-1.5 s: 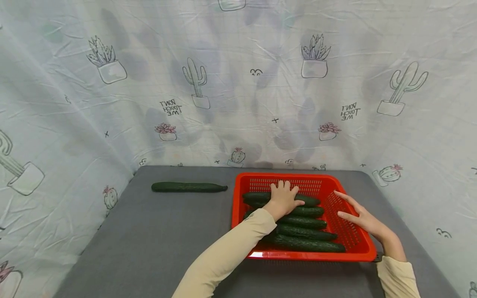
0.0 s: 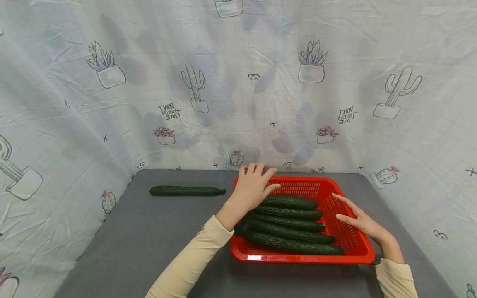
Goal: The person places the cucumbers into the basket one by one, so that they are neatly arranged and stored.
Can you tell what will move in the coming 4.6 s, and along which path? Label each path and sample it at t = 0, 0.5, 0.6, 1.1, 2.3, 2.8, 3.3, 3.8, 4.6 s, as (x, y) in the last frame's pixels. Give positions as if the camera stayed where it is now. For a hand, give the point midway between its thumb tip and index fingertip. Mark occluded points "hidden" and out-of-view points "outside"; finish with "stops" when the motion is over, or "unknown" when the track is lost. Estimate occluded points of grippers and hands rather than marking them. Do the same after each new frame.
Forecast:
long dark green cucumber: (188, 191) (188, 191) (188, 191) (188, 191) (187, 191) (188, 191) (187, 188) (189, 181) (206, 176)
left hand: (276, 180) (248, 177) (242, 177) (219, 179) (194, 190) (194, 191) (194, 186) (197, 178) (216, 173)

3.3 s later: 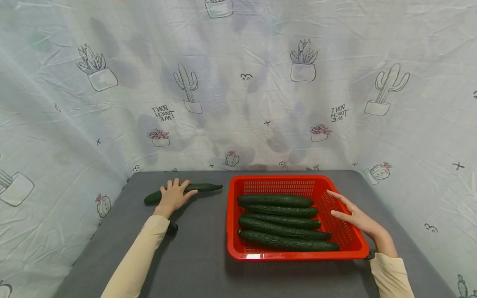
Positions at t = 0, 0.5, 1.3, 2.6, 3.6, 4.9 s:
long dark green cucumber: (183, 190) (184, 182) (200, 177) (258, 183) (283, 201) hidden
left hand: (190, 187) (193, 179) (211, 174) (271, 181) (294, 199) unknown

